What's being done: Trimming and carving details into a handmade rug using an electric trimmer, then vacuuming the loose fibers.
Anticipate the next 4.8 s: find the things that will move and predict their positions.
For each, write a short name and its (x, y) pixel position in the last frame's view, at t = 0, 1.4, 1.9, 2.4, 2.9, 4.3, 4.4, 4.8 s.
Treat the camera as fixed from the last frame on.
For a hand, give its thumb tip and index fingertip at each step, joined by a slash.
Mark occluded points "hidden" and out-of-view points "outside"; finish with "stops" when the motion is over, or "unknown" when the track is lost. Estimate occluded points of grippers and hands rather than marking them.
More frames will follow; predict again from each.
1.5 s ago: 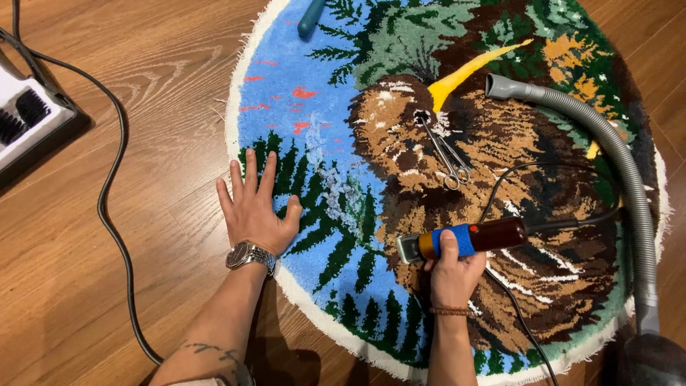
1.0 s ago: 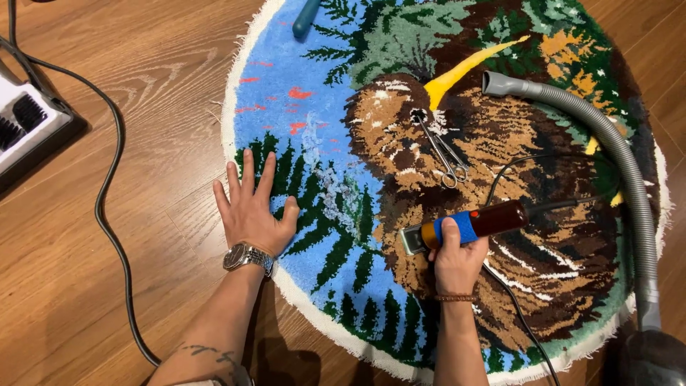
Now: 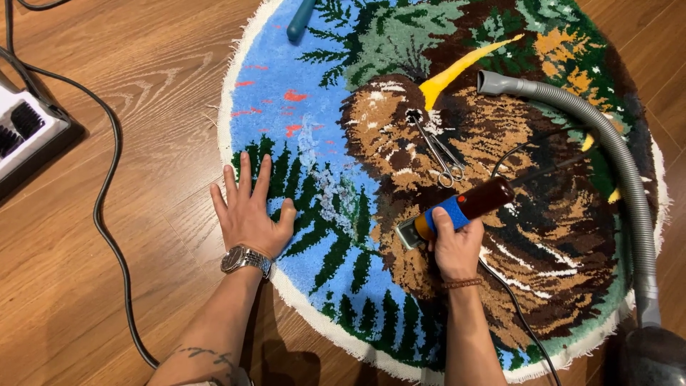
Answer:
maroon electric trimmer with blue tape: (456, 212) (443, 234) (450, 239) (439, 245) (447, 276) (446, 276) (443, 272) (437, 260)
right hand: (442, 209)/(446, 206) (427, 231)/(433, 228) (440, 230)/(444, 229) (430, 235)/(437, 234) (429, 260)/(445, 265) (427, 262)/(441, 265) (422, 259)/(437, 261) (415, 252)/(428, 250)

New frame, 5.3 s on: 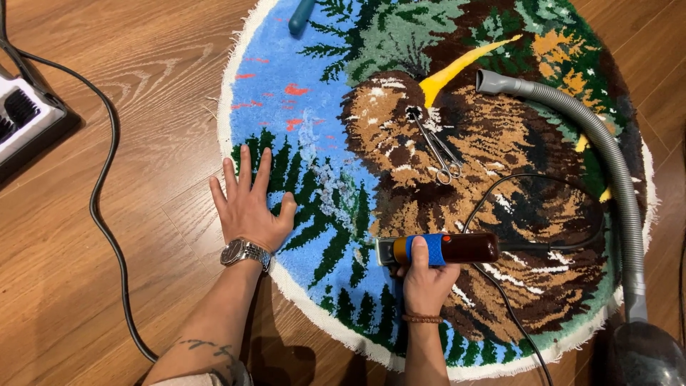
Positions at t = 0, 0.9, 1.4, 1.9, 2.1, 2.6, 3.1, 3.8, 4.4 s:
maroon electric trimmer with blue tape: (437, 250) (426, 247) (441, 251) (430, 246) (427, 245) (452, 247) (436, 249) (420, 254) (491, 255)
right hand: (419, 240)/(424, 247) (406, 239)/(412, 243) (425, 238)/(429, 242) (412, 236)/(420, 239) (408, 236)/(416, 239) (440, 238)/(446, 239) (422, 240)/(427, 243) (408, 249)/(415, 246) (465, 240)/(476, 250)

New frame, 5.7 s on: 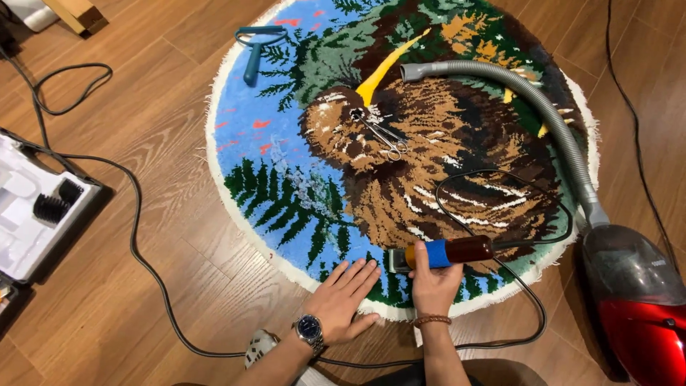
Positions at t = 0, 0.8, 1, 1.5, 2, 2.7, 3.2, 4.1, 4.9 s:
maroon electric trimmer with blue tape: (441, 253) (433, 254) (429, 256) (432, 259) (422, 259) (421, 260) (413, 257) (418, 262) (403, 256)
left hand: (377, 314)/(377, 268) (360, 308)/(362, 266) (334, 275)/(313, 232) (325, 262)/(294, 228) stops
right hand: (419, 245)/(431, 250) (408, 248)/(421, 249) (405, 249)/(417, 249) (409, 250)/(423, 254) (399, 249)/(410, 251) (399, 249)/(412, 252) (390, 247)/(401, 249) (397, 250)/(411, 252) (380, 243)/(387, 248)

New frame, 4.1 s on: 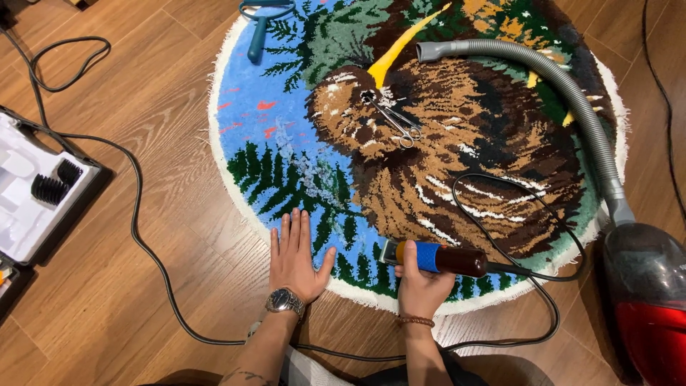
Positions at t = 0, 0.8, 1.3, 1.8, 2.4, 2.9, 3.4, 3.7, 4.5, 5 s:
maroon electric trimmer with blue tape: (433, 257) (417, 251) (408, 244) (426, 255) (409, 260) (400, 254) (400, 259) (419, 250) (405, 211) (403, 210)
right hand: (411, 244)/(425, 246) (393, 236)/(400, 242) (386, 229)/(393, 235) (396, 241)/(421, 241) (387, 243)/(395, 248) (377, 235)/(391, 238) (379, 239)/(392, 243) (388, 234)/(413, 238) (379, 213)/(395, 215) (379, 210)/(392, 216)

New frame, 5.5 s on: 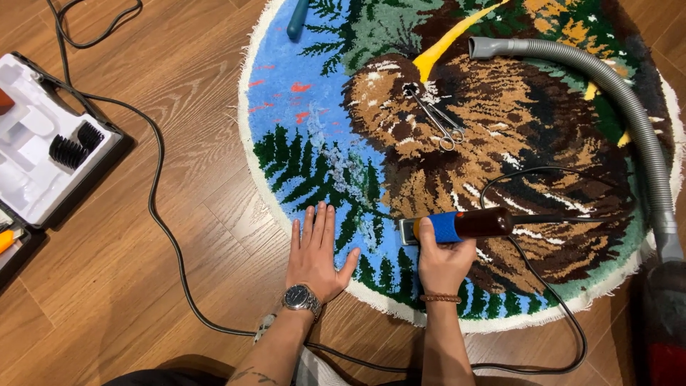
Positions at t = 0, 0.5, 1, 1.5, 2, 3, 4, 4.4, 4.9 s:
maroon electric trimmer with blue tape: (454, 226) (446, 225) (445, 227) (442, 227) (444, 227) (444, 231) (437, 227) (444, 234) (438, 229)
right hand: (426, 221)/(442, 220) (418, 222)/(436, 219) (418, 225)/(433, 224) (411, 219)/(430, 221) (414, 218)/(433, 218) (414, 217)/(434, 221) (412, 218)/(427, 220) (420, 220)/(437, 225) (416, 215)/(427, 222)

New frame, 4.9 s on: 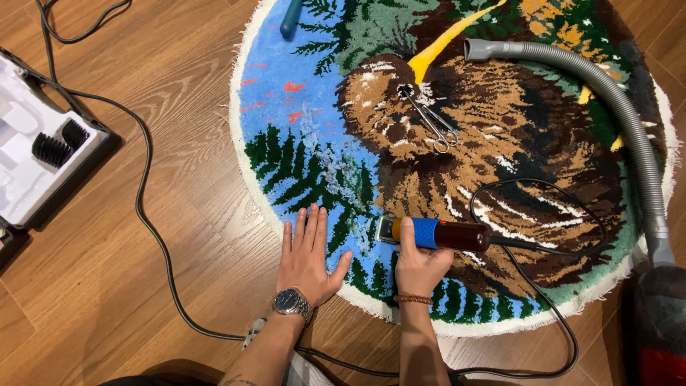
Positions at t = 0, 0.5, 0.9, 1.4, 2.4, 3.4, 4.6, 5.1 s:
maroon electric trimmer with blue tape: (433, 234) (424, 227) (449, 240) (436, 235) (454, 240) (479, 243) (467, 219) (449, 222)
right hand: (411, 219)/(422, 226) (396, 217)/(408, 220) (426, 227)/(438, 231) (412, 225)/(424, 231) (427, 236)/(446, 233) (454, 237)/(466, 239) (452, 221)/(458, 215) (431, 228)/(440, 215)

